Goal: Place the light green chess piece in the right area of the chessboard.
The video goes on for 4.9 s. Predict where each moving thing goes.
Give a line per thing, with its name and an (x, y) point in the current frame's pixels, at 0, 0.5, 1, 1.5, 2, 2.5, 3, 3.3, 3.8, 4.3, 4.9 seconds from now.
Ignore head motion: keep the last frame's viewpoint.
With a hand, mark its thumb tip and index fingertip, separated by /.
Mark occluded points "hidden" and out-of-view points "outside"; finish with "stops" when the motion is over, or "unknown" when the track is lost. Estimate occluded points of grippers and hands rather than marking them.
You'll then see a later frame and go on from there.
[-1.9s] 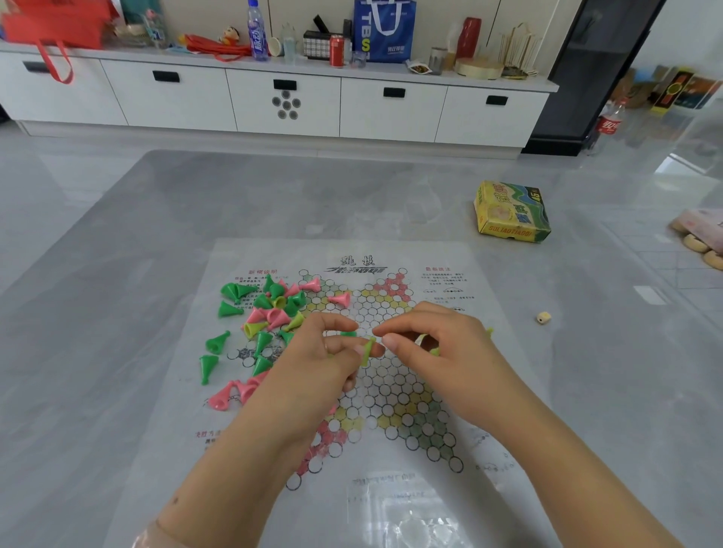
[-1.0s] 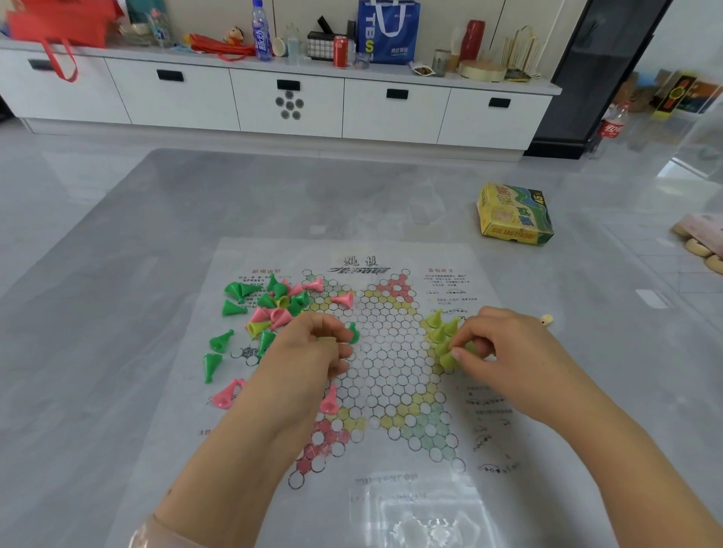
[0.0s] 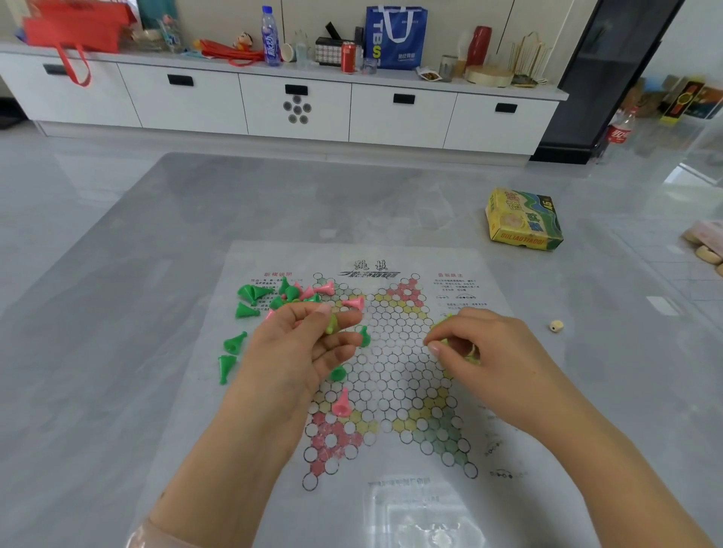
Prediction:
light green cone piece: (331, 324) (175, 324) (148, 325) (182, 350) (197, 360) (208, 357) (206, 362) (235, 360) stops
light green cone piece: (269, 331) (269, 331) (269, 331) (257, 324) (195, 349) (220, 341) (212, 334) (239, 331) stops
light green cone piece: (309, 324) (309, 324) (296, 307) (257, 326) (213, 347) (224, 351) (216, 319) (242, 318) stops
light green cone piece: hidden (292, 399) (292, 399) (292, 399) (292, 399) (291, 402) (425, 295) (428, 307) (430, 319) stops
left hand: (321, 301)/(332, 304) (165, 291)/(182, 311) (145, 300)/(148, 310) (173, 320)/(192, 304) (211, 317)/(220, 303) (217, 325)/(231, 306) (215, 308)/(217, 320) (239, 307)/(241, 325) (238, 307)/(238, 329) (238, 303)/(237, 330) (241, 310)/(245, 319)
right hand: (426, 341)/(416, 347) (339, 334)/(323, 318) (264, 314)/(261, 311) (243, 325)/(243, 318) (245, 354)/(244, 345) (284, 390)/(276, 392) (429, 283)/(424, 286) (433, 291)/(428, 295) (432, 306)/(426, 307) (430, 311)/(424, 302) (448, 302)/(446, 309)

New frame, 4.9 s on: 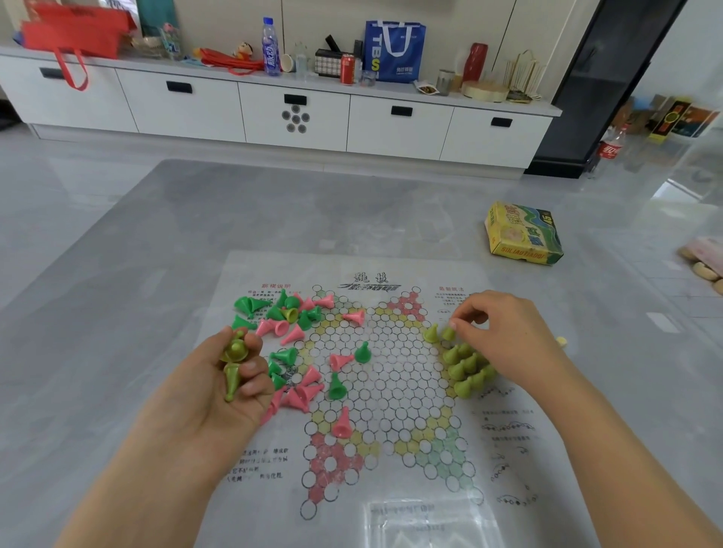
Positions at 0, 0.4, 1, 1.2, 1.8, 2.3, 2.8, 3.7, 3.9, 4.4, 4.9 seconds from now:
light green cone piece: (232, 381) (233, 381) (255, 379) (297, 391) (334, 401) (321, 391) (317, 390) (335, 398) (338, 399) (333, 372) (329, 369)
light green cone piece: (236, 350) (237, 350) (264, 346) (307, 342) (365, 332) (434, 344) (435, 348) hidden hidden (435, 349) (435, 349)
light green cone piece: (239, 334) (241, 335) (282, 361) (299, 371) (341, 379) (332, 376) (325, 374) (360, 350) (364, 352) (444, 327) (443, 361)
left hand: (239, 325)/(243, 334) (241, 327)/(245, 336) (260, 319)/(278, 330) (304, 315)/(330, 340) (351, 326)/(382, 350) (336, 370)/(349, 345) (329, 368)/(341, 342) (365, 334)/(372, 351) (368, 336)/(377, 350) (339, 381)/(352, 345) (341, 356)/(355, 335)
right hand: (451, 318)/(449, 324) (448, 325)/(446, 330) (420, 306)/(413, 313) (346, 335)/(338, 337) (376, 319)/(368, 323) (433, 327)/(433, 331) (435, 328)/(433, 332) (367, 345)/(356, 343) (367, 345)/(355, 347) (450, 314)/(446, 323) (441, 342)/(438, 348)

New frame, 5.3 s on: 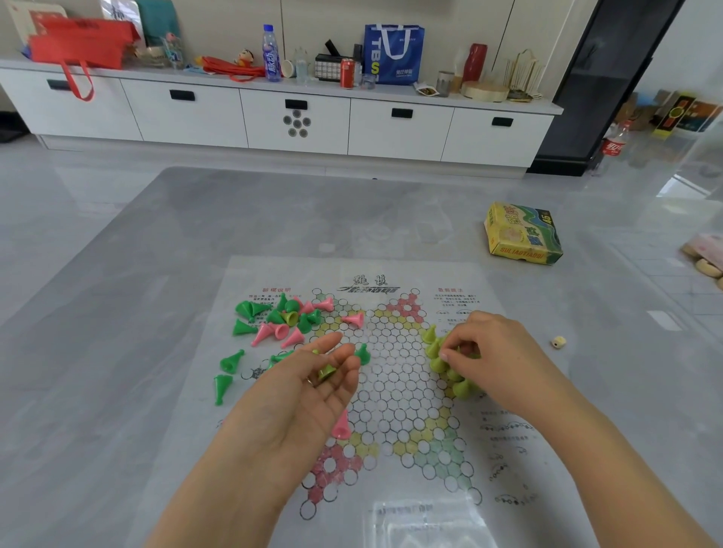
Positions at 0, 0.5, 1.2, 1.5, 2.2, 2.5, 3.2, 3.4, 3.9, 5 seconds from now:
light green cone piece: (325, 371) (295, 355) (211, 338) (228, 327) (339, 372) (352, 365) (378, 349) (379, 347) (377, 348) (415, 370)
light green cone piece: (290, 318) (290, 318) (286, 312) (346, 255) (399, 337) (400, 349) (444, 364) (445, 376) (444, 381) hidden
left hand: (337, 359)/(349, 335) (300, 338)/(320, 321) (217, 325)/(239, 299) (240, 318)/(254, 298) (352, 345)/(380, 341) (395, 337)/(414, 355) (369, 351)/(400, 331) (370, 353)/(396, 329) (371, 354)/(400, 328) (394, 358)/(398, 312)
right hand: (438, 345)/(434, 349) (376, 306)/(369, 315) (275, 304)/(257, 293) (343, 249)/(329, 228) (402, 336)/(401, 330) (404, 346)/(403, 340) (450, 350)/(445, 360) (444, 359)/(440, 366) (442, 362)/(437, 369) (429, 353)/(423, 357)

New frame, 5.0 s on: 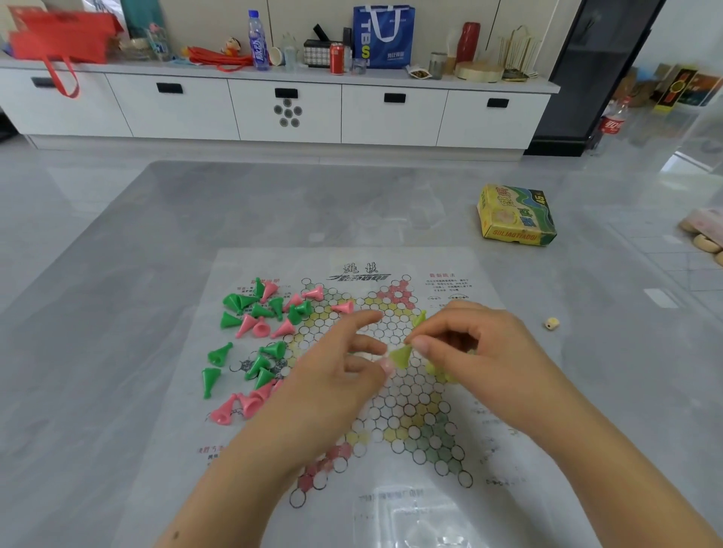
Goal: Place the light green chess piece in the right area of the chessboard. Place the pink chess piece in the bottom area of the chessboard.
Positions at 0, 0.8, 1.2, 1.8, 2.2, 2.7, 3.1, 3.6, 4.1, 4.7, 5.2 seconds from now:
light green cone piece: (400, 356) (439, 383) stops
pink cone piece: (339, 416) (339, 416) (339, 416) (339, 416) (324, 391) (324, 351) (351, 358) (415, 314) (340, 434) (286, 500) (287, 500)
pink cone piece: hidden (308, 409) (308, 409) (290, 376) (236, 330) (311, 371) (321, 374) (382, 426) (287, 368) (204, 362) (236, 377)
pink cone piece: hidden hidden hidden (281, 381) (226, 340) (301, 388) (306, 389) (377, 435) (281, 374) (199, 367) (231, 378)
pink cone piece: (329, 353) (329, 353) (329, 353) (329, 353) (326, 352) (339, 344) (349, 338) (361, 331) stops
left hand: (380, 344)/(383, 298) (297, 362)/(316, 359) (298, 361)/(319, 351) (295, 361)/(305, 362) (235, 332)/(265, 315) (315, 347)/(341, 347) (328, 359)/(353, 354) (395, 402)/(414, 392) (307, 347)/(320, 332) (218, 345)/(239, 322) (265, 348)/(283, 342)
right hand: (415, 338)/(408, 342) (436, 367)/(432, 372) (436, 367)/(430, 370) (318, 401)/(321, 347) (312, 374)/(303, 369) (322, 339)/(306, 342) (333, 356)/(317, 344) (407, 320)/(395, 309) (330, 437)/(317, 437) (279, 511)/(284, 490) (285, 482)/(282, 470)

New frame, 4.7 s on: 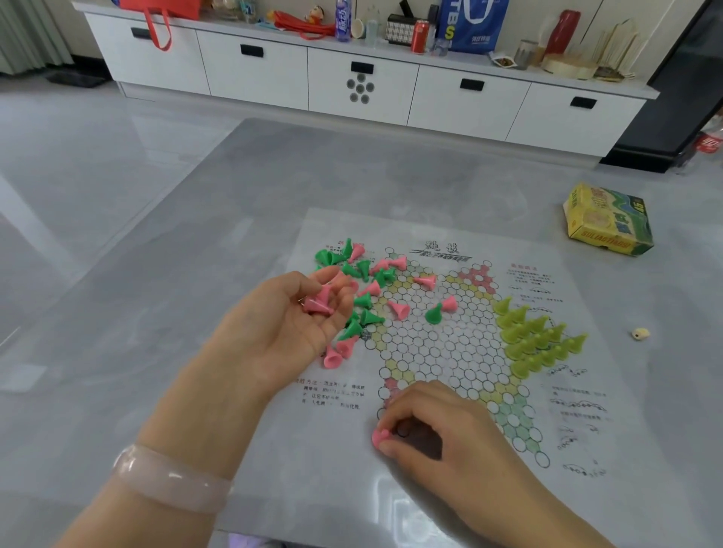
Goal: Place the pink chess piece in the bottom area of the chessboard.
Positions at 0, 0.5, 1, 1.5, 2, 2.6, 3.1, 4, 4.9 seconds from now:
pink cone piece: (320, 302) (349, 320) (416, 339) (419, 363) (417, 411) (404, 426) stops
pink cone piece: (311, 306) (340, 321) (391, 358) (391, 375) (343, 329) (340, 303) (431, 350) (445, 333) (406, 392)
pair of pink cone pieces: (337, 355) (337, 355) (337, 355) (337, 355) (337, 355) (337, 355) (337, 355) (296, 316) (288, 329)
left hand: (329, 290)/(350, 272) (375, 300)/(390, 298) (413, 323)/(410, 353) (414, 341)/(419, 385) (344, 324)/(366, 302) (345, 285)/(357, 299) (432, 332)/(430, 351) (298, 299)/(288, 276) (285, 322)/(284, 316)
right hand: (380, 444)/(379, 429) (386, 420)/(383, 410) (422, 352)/(410, 332) (422, 368)/(414, 359) (417, 418)/(410, 411) (403, 437)/(398, 426) (421, 372)/(413, 353) (437, 339)/(433, 336) (405, 392)/(391, 387)

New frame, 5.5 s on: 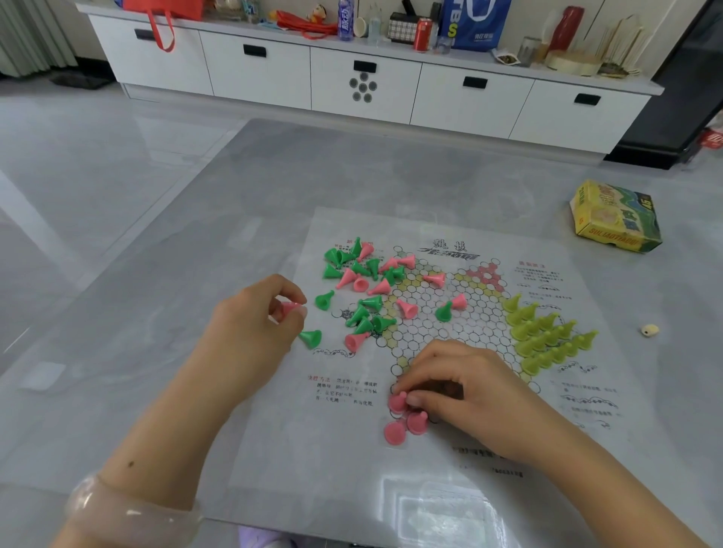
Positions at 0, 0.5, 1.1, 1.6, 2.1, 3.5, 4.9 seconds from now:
pink cone piece: (408, 310) (408, 310) (406, 309) (416, 309) (439, 391) (442, 410) (448, 411)
pair of pink cone pieces: (288, 308) (292, 305) (318, 298) (318, 313) (357, 355) (342, 343) (406, 335)
left hand: (301, 300)/(310, 305) (302, 295)/(315, 299) (321, 287)/(350, 282) (330, 294)/(342, 305) (397, 345)/(406, 366) (387, 333)/(379, 340) (413, 281)/(414, 360)
right hand: (404, 398)/(389, 394) (402, 400)/(388, 396) (410, 298)/(407, 288) (413, 305)/(413, 307) (436, 391)/(432, 389) (438, 412)/(436, 409) (413, 340)/(406, 329)

